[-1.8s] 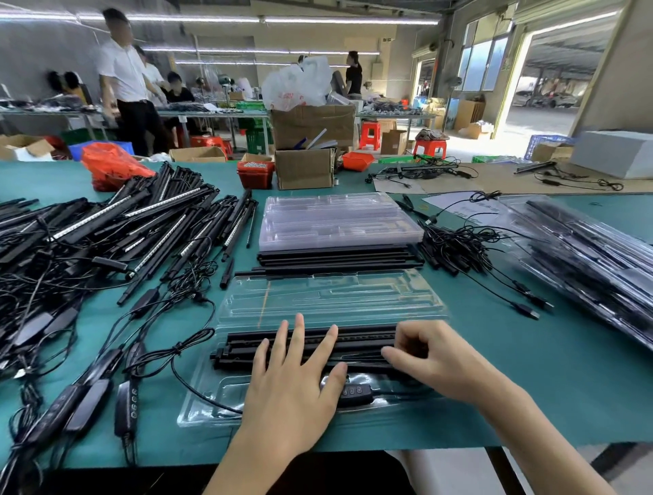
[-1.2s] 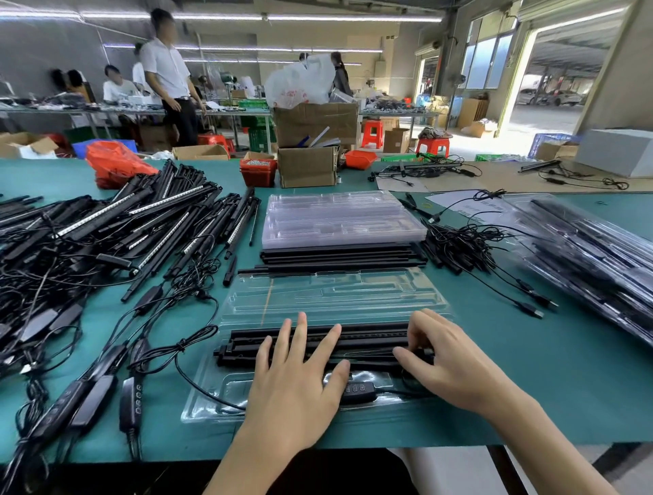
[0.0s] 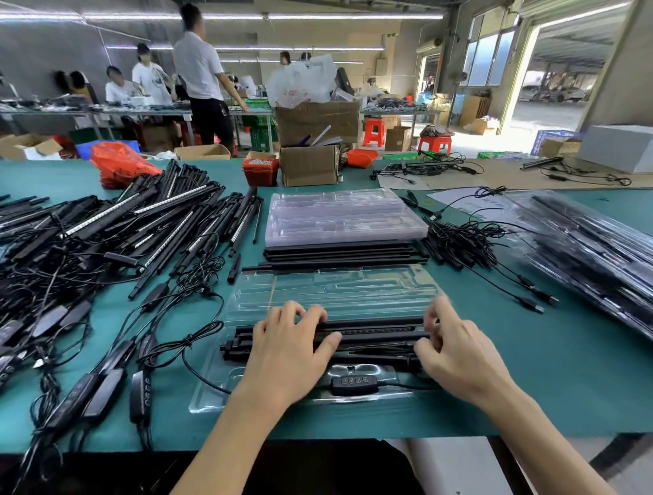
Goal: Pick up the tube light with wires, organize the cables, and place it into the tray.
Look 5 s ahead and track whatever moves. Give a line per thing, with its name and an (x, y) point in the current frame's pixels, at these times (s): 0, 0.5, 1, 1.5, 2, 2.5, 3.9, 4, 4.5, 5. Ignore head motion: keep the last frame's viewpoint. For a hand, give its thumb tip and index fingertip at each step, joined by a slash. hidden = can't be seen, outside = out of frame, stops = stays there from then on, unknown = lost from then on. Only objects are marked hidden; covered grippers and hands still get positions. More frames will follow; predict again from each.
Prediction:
left hand: (337, 327)/(325, 316) (329, 330)/(318, 307) (395, 331)/(375, 296) (425, 353)/(375, 300) (416, 370)/(376, 301) (426, 371)/(389, 302) (426, 380)/(423, 382) (425, 384)/(426, 381) (413, 370)/(419, 362) (251, 292)/(250, 288)
right hand: (426, 341)/(430, 333) (396, 357)/(436, 351) (400, 353)/(403, 331) (388, 395)/(407, 280) (417, 368)/(392, 301) (416, 361)/(393, 312) (421, 381)/(458, 373) (421, 372)/(457, 372) (412, 376)/(444, 367) (419, 384)/(452, 371)

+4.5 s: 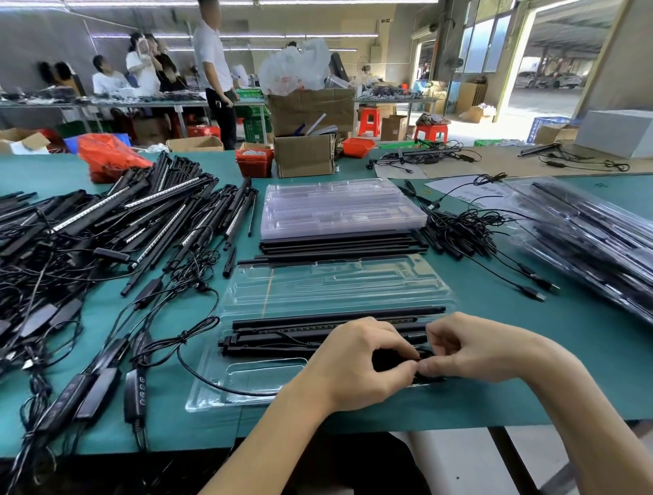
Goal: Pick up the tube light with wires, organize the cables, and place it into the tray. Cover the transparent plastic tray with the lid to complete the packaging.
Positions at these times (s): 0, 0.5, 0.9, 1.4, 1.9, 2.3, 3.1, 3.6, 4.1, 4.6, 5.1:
clear plastic clamshell tray: (332, 332) (336, 332) (338, 327) (341, 321) (345, 325) (347, 325) (351, 325) stops
black tube light with cable and controller: (332, 336) (335, 337) (338, 336) (338, 336) (337, 316) (338, 316) (341, 316) stops
left hand: (414, 361)/(419, 353) (247, 286)/(246, 282) (240, 272)/(227, 261) (213, 233)/(220, 275) (261, 311)/(283, 299) (292, 299)/(272, 284) (323, 315)/(312, 318) (333, 332)/(313, 318) (333, 332)/(314, 314) (335, 334)/(322, 310) (359, 331)/(333, 312)
right hand: (412, 368)/(444, 357) (419, 375)/(452, 361) (415, 371)/(449, 359) (413, 370)/(447, 358) (402, 344)/(436, 342) (402, 341)/(419, 330) (422, 332)/(427, 341) (406, 353)/(408, 321) (418, 346)/(409, 325) (413, 349)/(417, 355) (410, 346)/(420, 366)

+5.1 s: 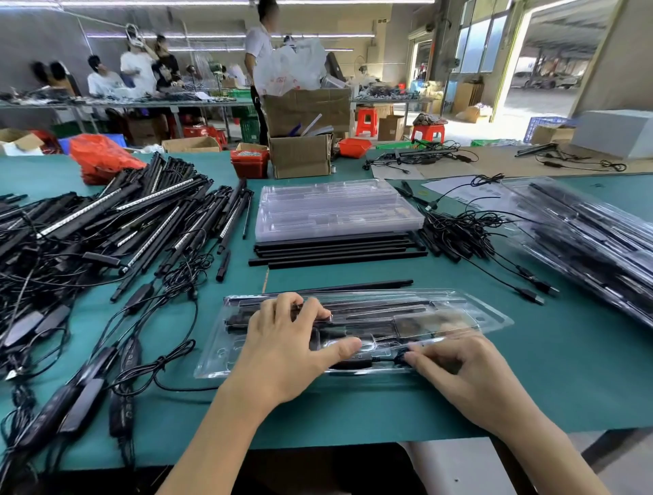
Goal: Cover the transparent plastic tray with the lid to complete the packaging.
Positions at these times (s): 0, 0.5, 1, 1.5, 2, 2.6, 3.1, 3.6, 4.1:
left hand: (355, 338)/(329, 317) (354, 340)/(330, 311) (354, 348)/(338, 296) (356, 356)/(337, 301) (354, 349)/(335, 299) (387, 362)/(366, 330) (388, 363)/(365, 325) (387, 358)/(365, 320) (381, 363)/(365, 321)
right hand: (408, 353)/(418, 373) (398, 352)/(401, 356) (405, 358)/(446, 393) (467, 332)/(477, 362) (468, 335)/(476, 358) (464, 333)/(476, 350) (467, 335)/(481, 343) (465, 333)/(482, 341) (474, 348)/(481, 344)

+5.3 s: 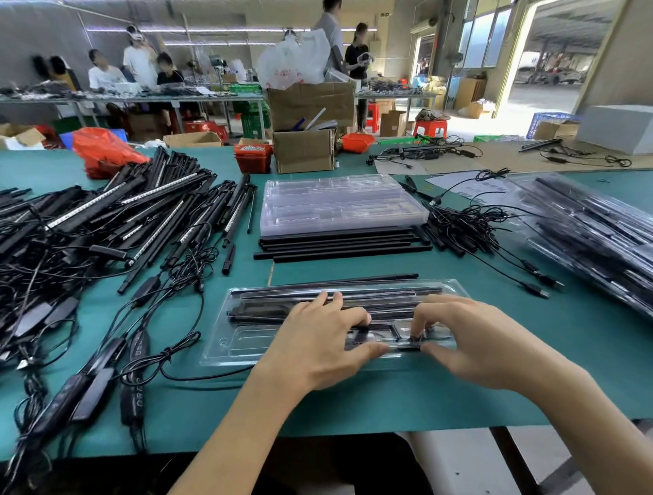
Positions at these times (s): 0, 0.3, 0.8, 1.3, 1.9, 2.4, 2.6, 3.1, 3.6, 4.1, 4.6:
left hand: (387, 345)/(367, 324) (386, 346)/(367, 323) (359, 334)/(353, 291) (359, 325)/(350, 296) (381, 339)/(354, 299) (380, 343)/(353, 303) (378, 348)/(352, 300) (377, 352)/(356, 338) (352, 329)/(343, 290) (359, 323)/(349, 297) (329, 303)/(317, 273)
right hand: (419, 344)/(416, 336) (418, 340)/(404, 329) (409, 350)/(421, 345) (389, 332)/(425, 337) (397, 337)/(397, 327) (399, 332)/(408, 315) (400, 330)/(413, 326) (406, 337)/(414, 337) (410, 338)/(412, 330) (403, 333)/(413, 330) (399, 324)/(412, 335)

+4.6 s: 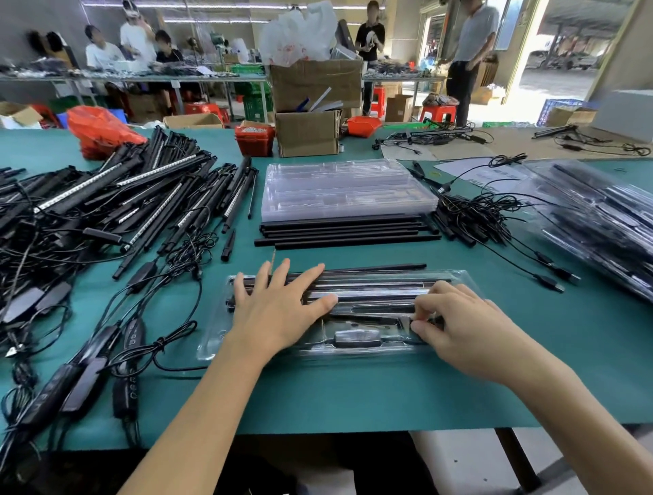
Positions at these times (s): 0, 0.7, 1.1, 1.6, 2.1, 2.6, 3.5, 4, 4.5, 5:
clear plastic clamshell tray: (352, 313) (349, 312) (350, 314) (351, 314) (350, 314) (349, 313) (352, 312) (356, 303) (342, 274) (342, 266)
black tube light with cable and controller: (343, 301) (340, 300) (341, 301) (341, 301) (341, 302) (340, 301) (343, 300) (348, 294) (335, 266) (335, 259)
left hand: (333, 293)/(321, 262) (359, 322)/(328, 261) (364, 333)/(350, 269) (388, 333)/(356, 273) (403, 333)/(355, 269) (344, 339)/(321, 271) (348, 337)/(320, 269) (330, 337)/(329, 312) (323, 316)/(350, 286) (307, 296)/(324, 268)
right hand: (406, 317)/(419, 329) (346, 322)/(389, 303) (347, 320)/(388, 301) (351, 321)/(386, 302) (350, 325)/(387, 308) (342, 324)/(373, 299) (346, 327)/(376, 304) (457, 269)/(484, 286) (454, 252)/(473, 259) (406, 260)/(414, 249)

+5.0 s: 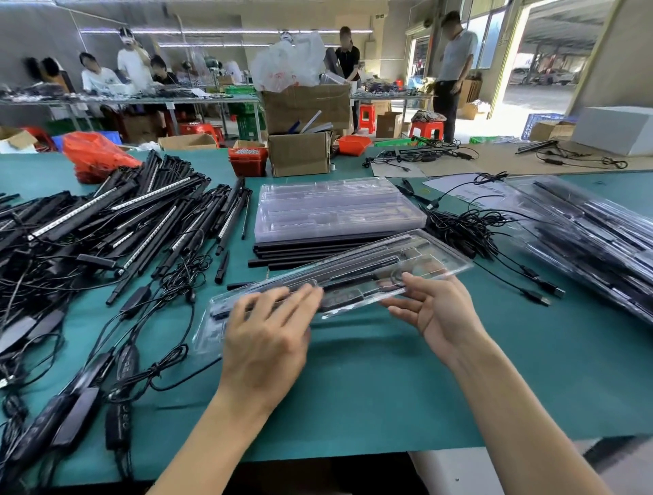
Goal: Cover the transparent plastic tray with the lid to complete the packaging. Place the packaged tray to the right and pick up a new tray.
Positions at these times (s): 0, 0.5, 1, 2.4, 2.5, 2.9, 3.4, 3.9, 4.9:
clear plastic clamshell tray: (334, 287) (363, 246) (392, 265) (514, 191) (522, 185) (574, 179) (576, 211) (570, 211) (570, 211)
black tube light with cable and controller: (326, 281) (353, 239) (385, 261) (509, 187) (517, 180) (572, 177) (577, 209) stops
left hand: (299, 318)/(317, 290) (254, 282)/(219, 244) (290, 304)/(280, 261) (281, 312)/(269, 292) (280, 312)/(268, 292) (281, 313)/(270, 294) (282, 314)/(271, 299) (282, 314)/(270, 301) (285, 313)/(273, 305)
right hand: (396, 279)/(404, 267) (440, 268)/(437, 268) (409, 276)/(412, 278) (501, 197)/(494, 196) (507, 193)/(495, 193) (579, 191)/(556, 189) (597, 225)/(567, 217) (479, 255)/(497, 265) (470, 259)/(498, 247)

